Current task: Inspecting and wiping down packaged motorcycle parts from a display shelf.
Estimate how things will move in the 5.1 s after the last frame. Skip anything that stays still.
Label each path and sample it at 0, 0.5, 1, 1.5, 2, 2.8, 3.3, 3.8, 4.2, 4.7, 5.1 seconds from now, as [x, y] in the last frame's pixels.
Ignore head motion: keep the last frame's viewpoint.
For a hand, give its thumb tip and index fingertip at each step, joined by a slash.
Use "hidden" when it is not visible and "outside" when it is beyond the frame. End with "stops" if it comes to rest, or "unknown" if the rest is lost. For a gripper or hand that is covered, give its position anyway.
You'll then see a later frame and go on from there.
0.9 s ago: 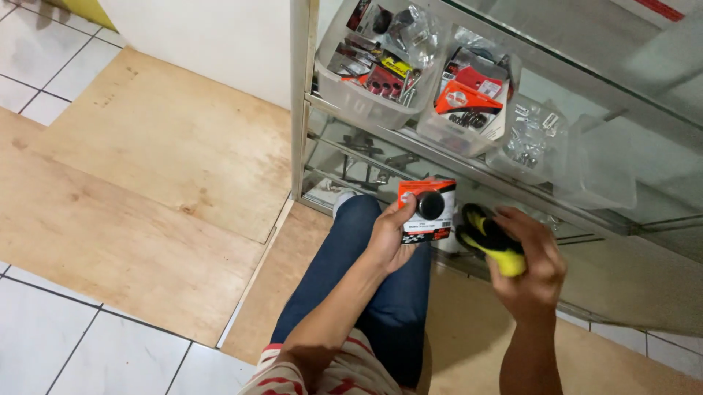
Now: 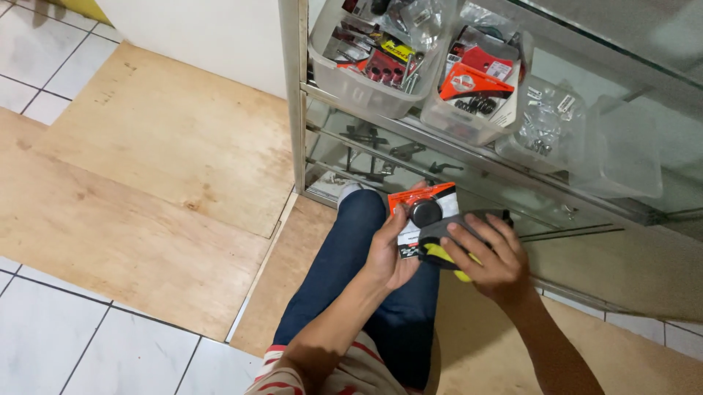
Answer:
gray and yellow cleaning cloth: [459, 242] [451, 241] [436, 249] [437, 249] [459, 236] [442, 237] [427, 248] [445, 247] [470, 225] [461, 237] [438, 258]
left hand: [396, 204]/[423, 183] [389, 203]/[416, 183] [386, 202]/[415, 182] [390, 201]/[419, 184] [391, 203]/[416, 185] [387, 206]/[415, 199] [386, 204]/[415, 200] [389, 207]/[416, 199] [396, 209]/[418, 201] [393, 205]/[425, 189] [400, 206]/[433, 194]
right hand: [453, 252]/[446, 240] [444, 253]/[432, 242] [438, 261]/[429, 248] [447, 252]/[436, 242] [475, 237]/[471, 226] [442, 246]/[433, 235] [430, 260]/[422, 249] [460, 241]/[454, 234] [470, 227]/[463, 221] [457, 247]/[450, 239] [443, 272]/[434, 263]

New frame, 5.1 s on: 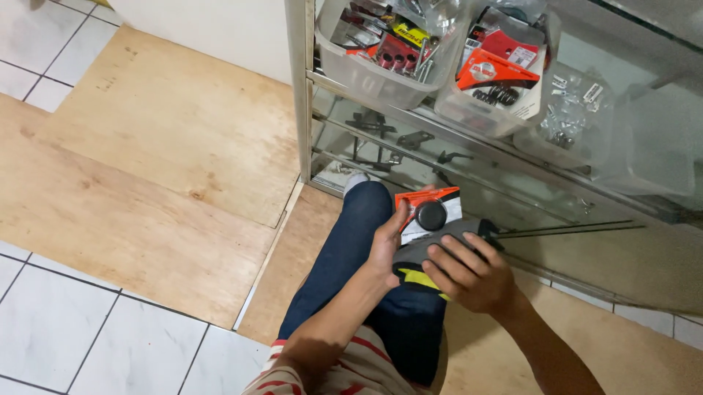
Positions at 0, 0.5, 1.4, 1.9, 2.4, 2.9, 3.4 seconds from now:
orange and white part package with round black cap: [429, 221] [428, 222] [436, 222] [434, 222] [447, 235] [425, 215] [433, 222]
gray and yellow cleaning cloth: [437, 256] [480, 235] [450, 244] [454, 243] [504, 205] [434, 263] [441, 235]
left hand: [400, 201]/[433, 190] [400, 202]/[432, 188] [403, 202]/[441, 194] [402, 202]/[438, 194] [416, 204]/[460, 202] [402, 199]/[429, 181] [400, 201]/[438, 188]
right hand: [442, 269]/[433, 261] [475, 240]/[485, 226] [442, 260]/[431, 251] [458, 248]/[450, 237] [503, 225]/[506, 196] [459, 284]/[445, 241] [454, 253]/[449, 217]

